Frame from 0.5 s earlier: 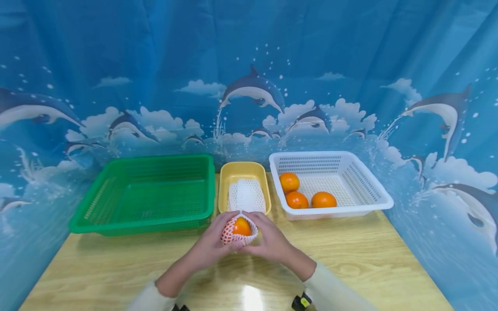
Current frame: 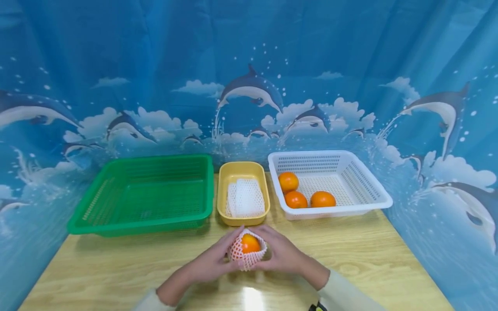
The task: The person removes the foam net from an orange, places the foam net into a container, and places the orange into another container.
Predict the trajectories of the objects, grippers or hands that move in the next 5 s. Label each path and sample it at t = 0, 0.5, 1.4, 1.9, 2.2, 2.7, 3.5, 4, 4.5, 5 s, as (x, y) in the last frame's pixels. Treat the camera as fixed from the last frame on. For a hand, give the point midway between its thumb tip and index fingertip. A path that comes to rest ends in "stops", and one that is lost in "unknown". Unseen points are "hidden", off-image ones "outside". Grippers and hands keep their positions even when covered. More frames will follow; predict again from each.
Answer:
orange: (247, 250) (248, 260) (248, 261) (246, 260) (245, 260) (248, 262) (244, 259) stops
white foam net sleeve: (248, 250) (248, 260) (248, 261) (247, 260) (247, 259) (248, 261) (246, 259) stops
left hand: (244, 242) (244, 254) (241, 255) (242, 256) (243, 255) (243, 255) (240, 255) (242, 253) (238, 248) (243, 252)
right hand: (247, 248) (249, 258) (249, 257) (250, 256) (251, 256) (248, 255) (248, 258) (249, 255) (246, 255) (249, 252)

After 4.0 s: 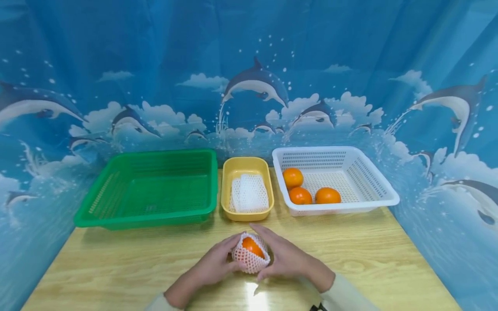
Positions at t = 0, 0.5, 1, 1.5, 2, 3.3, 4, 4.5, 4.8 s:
left hand: (246, 249) (242, 244) (246, 248) (244, 248) (250, 251) (247, 254) (244, 257) stops

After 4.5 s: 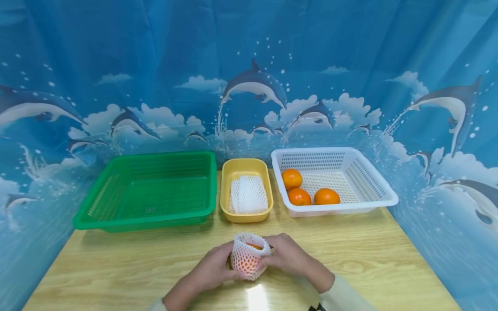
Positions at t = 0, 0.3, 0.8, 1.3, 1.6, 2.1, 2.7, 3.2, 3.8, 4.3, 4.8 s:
white foam net sleeve: (249, 255) (249, 253) (249, 252) (250, 252) (247, 251) (245, 250) (247, 247) (244, 249) (244, 248) (245, 246) (242, 243)
left hand: (247, 260) (243, 261) (243, 259) (246, 256) (242, 260) (240, 261) (243, 256) (238, 258) (239, 261) (243, 257) (236, 255)

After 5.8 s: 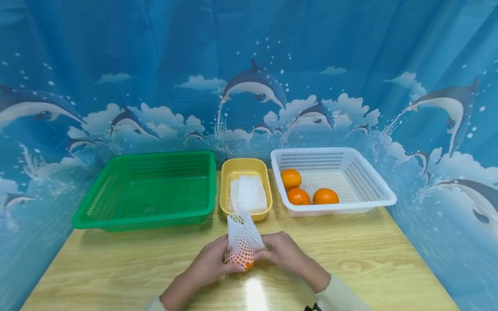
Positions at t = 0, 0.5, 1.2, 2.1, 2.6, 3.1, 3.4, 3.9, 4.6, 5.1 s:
white foam net sleeve: (244, 239) (236, 239) (235, 238) (232, 243) (234, 242) (236, 238) (237, 238) (246, 214) (244, 196) (242, 193)
left hand: (242, 252) (231, 253) (241, 253) (244, 257) (248, 256) (249, 253) (251, 251) (251, 251) (254, 257) (255, 258)
right hand: (251, 255) (242, 252) (246, 250) (250, 245) (252, 240) (251, 237) (252, 235) (260, 218) (255, 203) (253, 194)

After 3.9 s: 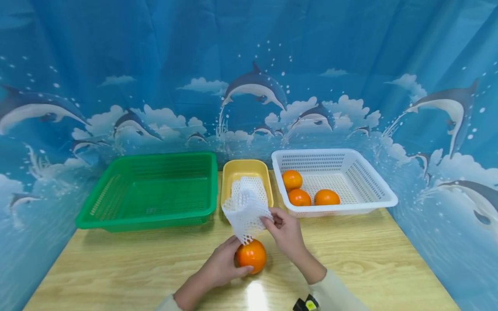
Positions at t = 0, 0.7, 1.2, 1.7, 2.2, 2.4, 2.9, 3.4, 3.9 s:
white foam net sleeve: (247, 214) (245, 197) (243, 194) (242, 192) (238, 192) (238, 192) (240, 191) (243, 194) (242, 194)
right hand: (261, 218) (256, 203) (254, 195) (250, 190) (242, 194) (240, 196) (233, 203) (232, 208) (229, 211)

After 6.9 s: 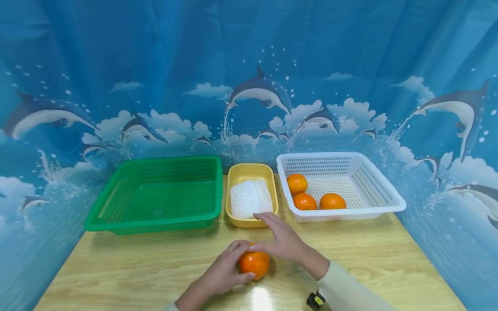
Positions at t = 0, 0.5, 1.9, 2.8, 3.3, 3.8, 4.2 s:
orange: (254, 262) (254, 262) (257, 262) (261, 263) (279, 261) (301, 231) (317, 188)
left hand: (256, 264) (256, 264) (274, 215) (291, 197) stops
right hand: (251, 231) (254, 250) (256, 256) (261, 257) (278, 255) (305, 225) (318, 183)

